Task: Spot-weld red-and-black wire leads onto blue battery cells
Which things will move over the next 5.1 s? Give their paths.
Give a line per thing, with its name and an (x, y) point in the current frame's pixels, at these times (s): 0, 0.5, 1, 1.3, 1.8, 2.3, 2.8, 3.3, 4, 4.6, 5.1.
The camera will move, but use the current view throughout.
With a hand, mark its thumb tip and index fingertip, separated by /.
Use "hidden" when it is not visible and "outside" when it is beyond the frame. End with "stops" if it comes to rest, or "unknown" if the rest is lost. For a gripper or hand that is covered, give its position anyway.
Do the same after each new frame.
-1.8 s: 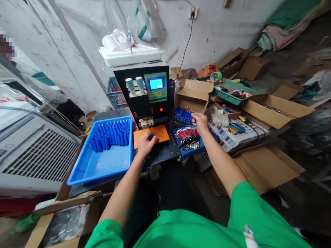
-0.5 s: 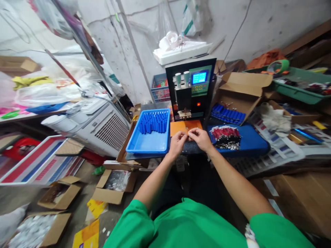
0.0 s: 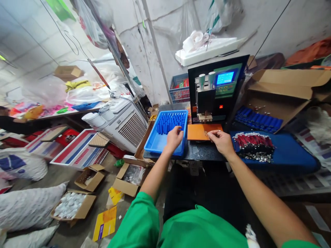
red-and-black wire lead: (209, 134) (209, 131) (214, 130) (215, 127) (209, 121) (207, 121) (207, 120) (207, 121) (211, 123) (212, 124) (206, 129)
right hand: (207, 133)/(208, 135) (208, 129)/(209, 132) (215, 127)/(215, 131) (217, 123)/(218, 126) (209, 118)/(208, 122) (206, 119)/(205, 122) (206, 119)/(206, 122) (206, 119)/(206, 122) (210, 122)/(213, 128) (212, 123)/(213, 127) (206, 129)/(206, 131)

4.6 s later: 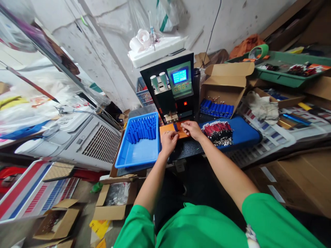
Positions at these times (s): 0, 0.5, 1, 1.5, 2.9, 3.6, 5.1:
blue battery cell: (176, 127) (176, 127) (176, 127) (173, 130) (173, 128) (174, 128) (212, 103)
left hand: (177, 134)/(178, 136) (176, 135)/(176, 137) (176, 135)/(176, 133) (175, 130)/(175, 126) stops
right hand: (180, 125)/(182, 128) (177, 132)/(178, 133) (179, 127)/(182, 129) (181, 124)/(184, 127) (174, 122)/(176, 125) unknown

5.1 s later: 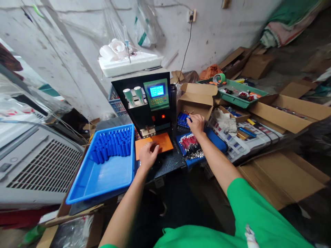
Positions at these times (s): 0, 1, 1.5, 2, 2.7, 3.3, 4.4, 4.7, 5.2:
red-and-black wire lead: hidden hidden hidden (182, 143) (168, 146) (157, 157) (158, 152) (159, 151) (160, 145)
blue battery cell: hidden hidden hidden hidden hidden hidden (102, 161) (136, 150) (153, 145)
left hand: (158, 145)/(156, 143) (159, 145)/(157, 142) (159, 146)/(158, 143) (159, 147)/(159, 144) (167, 156)/(166, 157) (157, 157)/(158, 161) (111, 165)/(107, 158) (142, 151)/(140, 148) (158, 146)/(157, 146)
right hand: (188, 118)/(188, 115) (190, 132)/(188, 134) (185, 146)/(184, 146) (184, 145)/(183, 145) (166, 143)/(168, 145) (156, 157)/(159, 156) (156, 151)/(159, 151) (157, 151)/(160, 151) (160, 143)/(162, 143)

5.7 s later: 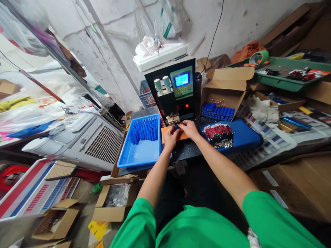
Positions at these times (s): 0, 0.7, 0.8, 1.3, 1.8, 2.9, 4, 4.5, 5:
red-and-black wire lead: (178, 125) (178, 125) (178, 125) (178, 125) (178, 125) (180, 128) (180, 131) stops
left hand: (179, 129)/(179, 127) (179, 129)/(179, 127) (179, 129)/(179, 127) (179, 129)/(179, 126) (179, 129)/(179, 127) (180, 130)/(179, 130) (178, 135)/(179, 137) unknown
right hand: (178, 123)/(179, 126) (178, 125)/(178, 126) (178, 125)/(178, 125) (178, 125)/(178, 125) (179, 126)/(179, 126) (180, 129)/(180, 129) (181, 129)/(183, 131) stops

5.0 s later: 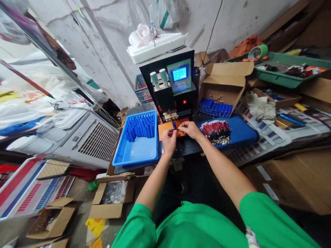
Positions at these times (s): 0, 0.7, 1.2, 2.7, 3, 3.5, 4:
left hand: (176, 130)/(175, 129) (176, 130)/(175, 124) stops
right hand: (178, 128)/(180, 129) (181, 124)/(184, 126) (179, 122)/(182, 126) (175, 122)/(176, 125) (175, 122)/(176, 125) (177, 121)/(180, 125) (176, 126)/(177, 127)

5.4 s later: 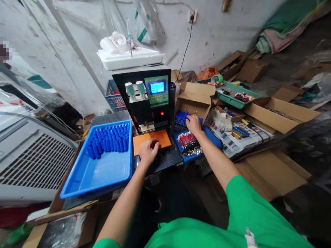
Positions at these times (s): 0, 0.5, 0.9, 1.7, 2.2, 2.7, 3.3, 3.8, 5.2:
red-and-black wire lead: hidden hidden hidden (195, 132) (198, 124) (188, 127) (160, 149) (150, 156) (161, 147)
left hand: (157, 143)/(156, 140) (158, 143)/(158, 140) (158, 143)/(158, 140) (158, 142)/(157, 139) (158, 142)/(157, 139) (158, 143)/(157, 140) (156, 155)/(156, 155) (148, 153)/(148, 157) (150, 146)/(148, 142)
right hand: (187, 119)/(186, 116) (186, 132)/(184, 133) (191, 123)/(189, 126) (195, 132)/(197, 133) (197, 120)/(198, 122) (186, 120)/(188, 123) (158, 141)/(162, 143) (149, 152)/(152, 153) (159, 142)/(161, 144)

